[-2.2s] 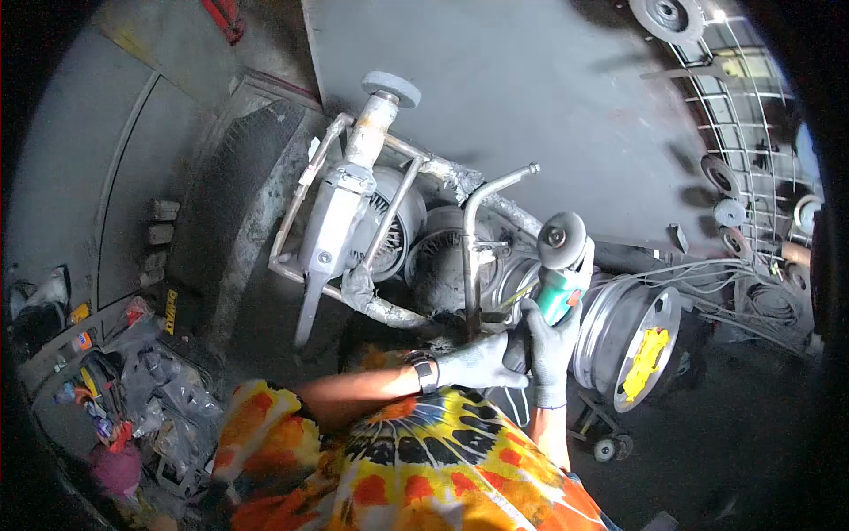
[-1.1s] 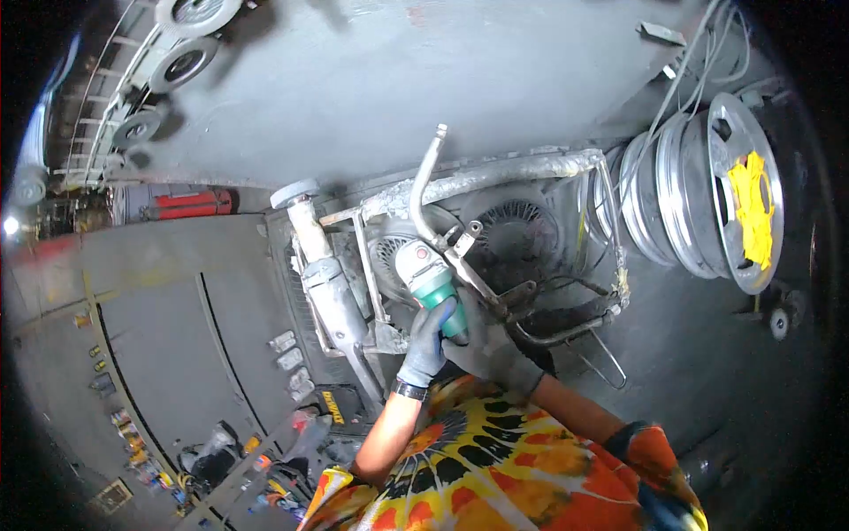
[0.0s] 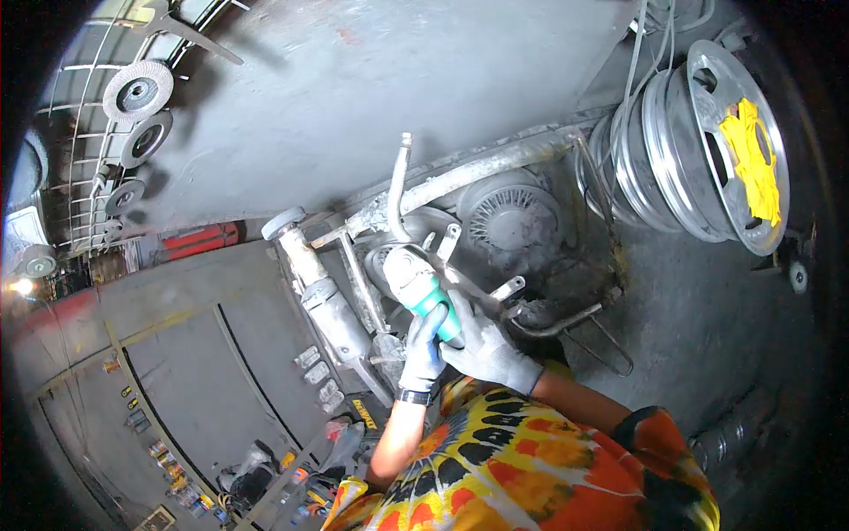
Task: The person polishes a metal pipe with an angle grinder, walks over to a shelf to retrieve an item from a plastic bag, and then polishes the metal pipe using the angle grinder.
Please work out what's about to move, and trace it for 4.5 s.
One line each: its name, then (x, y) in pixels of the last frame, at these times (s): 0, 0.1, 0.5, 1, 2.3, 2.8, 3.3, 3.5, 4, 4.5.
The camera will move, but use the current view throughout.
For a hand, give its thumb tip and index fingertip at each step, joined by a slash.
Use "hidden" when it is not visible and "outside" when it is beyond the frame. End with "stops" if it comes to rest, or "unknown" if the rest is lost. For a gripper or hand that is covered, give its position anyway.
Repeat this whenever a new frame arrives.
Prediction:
green angle grinder: (432, 305) (433, 309) (437, 302) (443, 309) (442, 305) (438, 296) (435, 301) (434, 287) (564, 286) (645, 312)
left hand: (437, 308)/(445, 296) (437, 310)/(444, 298) (444, 307)/(450, 293) (449, 312)/(452, 294) (445, 308)/(449, 295) (438, 298)/(449, 291) (434, 302)/(446, 293) (435, 298)/(442, 286) (556, 306)/(551, 274) (474, 264)/(454, 267)
right hand: (444, 345)/(456, 285) (444, 347)/(454, 288) (447, 343)/(459, 284) (451, 346)/(465, 289) (450, 345)/(465, 290) (447, 339)/(465, 278) (444, 341)/(454, 288) (444, 335)/(459, 278) (578, 290)/(528, 287) (625, 337)/(641, 287)

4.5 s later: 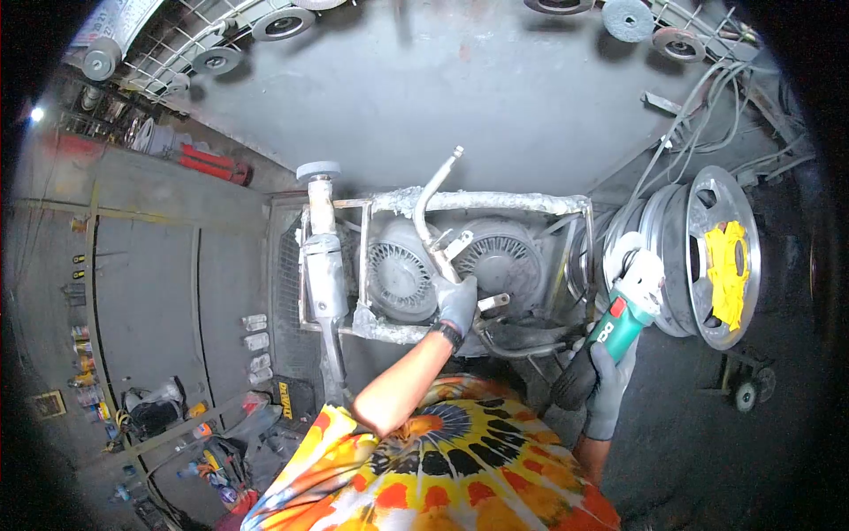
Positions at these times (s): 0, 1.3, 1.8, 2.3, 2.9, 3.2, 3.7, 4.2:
green angle grinder: (616, 329) (474, 262) (475, 251) (463, 254) (500, 251) (499, 264) (488, 262) (536, 261)
left hand: (471, 275)/(450, 273) (470, 269)/(461, 265) (470, 269)/(463, 263) (470, 268)/(465, 262) (469, 270)/(463, 275) stops
right hand: (596, 344)/(615, 310) (473, 289)/(470, 239) (475, 276)/(471, 227) (461, 280)/(460, 225) (491, 277)/(496, 232) (490, 288)/(492, 248) (477, 285)/(483, 248) (524, 284)/(532, 245)

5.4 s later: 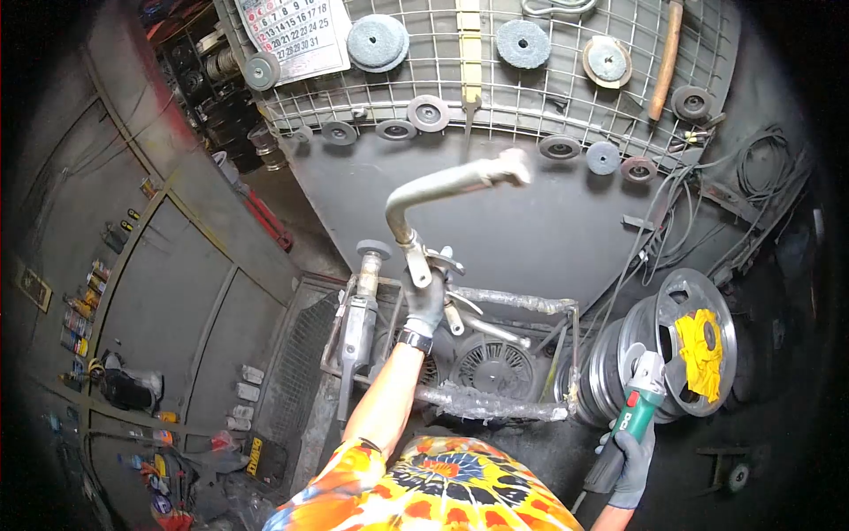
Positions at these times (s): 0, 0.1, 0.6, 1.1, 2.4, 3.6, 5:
green angle grinder: (634, 417) (634, 420) (618, 420) (596, 416) (504, 441) (511, 429) (514, 442)
bent metal pipe with brackets: (423, 269) (424, 276) (442, 339) (416, 358) (450, 386) (452, 387) (455, 373)
left hand: (444, 255)/(440, 257) (426, 268)/(431, 264) (455, 350)/(448, 335) (439, 353)/(431, 348) (459, 400)/(462, 382) (465, 397)/(464, 382) (468, 382)/(468, 368)
right hand: (623, 430)/(635, 401) (624, 433)/(636, 402) (605, 434)/(615, 405) (585, 433)/(593, 398) (485, 478)/(527, 405) (492, 464)/(528, 391) (493, 472)/(530, 398)

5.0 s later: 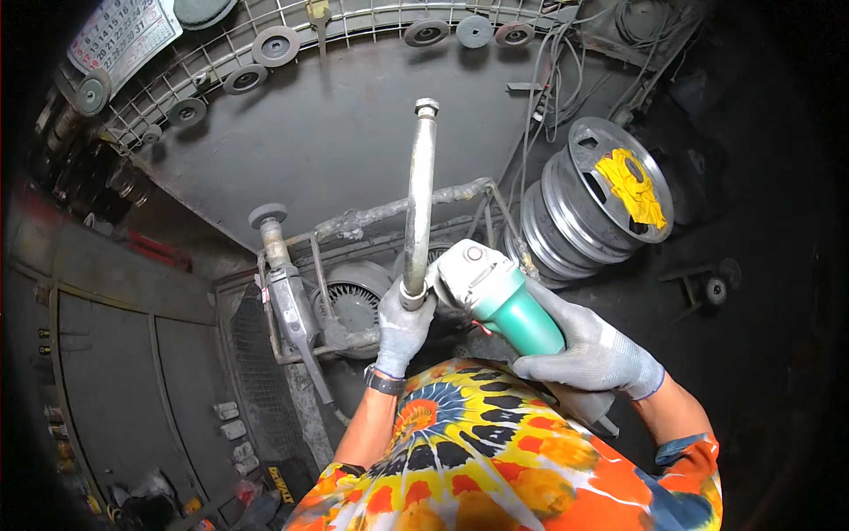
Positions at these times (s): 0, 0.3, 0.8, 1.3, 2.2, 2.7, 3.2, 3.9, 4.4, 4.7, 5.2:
green angle grinder: (525, 325) (521, 328) (529, 320) (655, 262) (633, 298) (642, 300) (638, 275) (616, 267) (608, 271) (599, 272) (593, 278)
bent metal pipe with brackets: (413, 292) (416, 292) (421, 296) (375, 295) (393, 257) (371, 192) (385, 273) (347, 274) (346, 277) (350, 285) (350, 300)
left hand: (431, 294)/(423, 280) (433, 295)/(426, 282) (441, 297)/(430, 287) (406, 291)/(399, 278) (419, 258)/(406, 256) (417, 177)/(393, 201) (411, 276)/(394, 288) (369, 253)/(362, 268) (362, 251)/(354, 259) (364, 254)/(359, 273) (343, 320)/(330, 315)
right hand: (525, 367)/(515, 273) (521, 366)/(515, 270) (525, 364)/(518, 276) (671, 286)/(633, 236) (642, 296)/(623, 266) (648, 295)/(633, 270) (642, 283)/(625, 263) (625, 267)/(604, 252) (612, 274)/(597, 262) (602, 276)/(588, 265) (598, 281)/(581, 270)

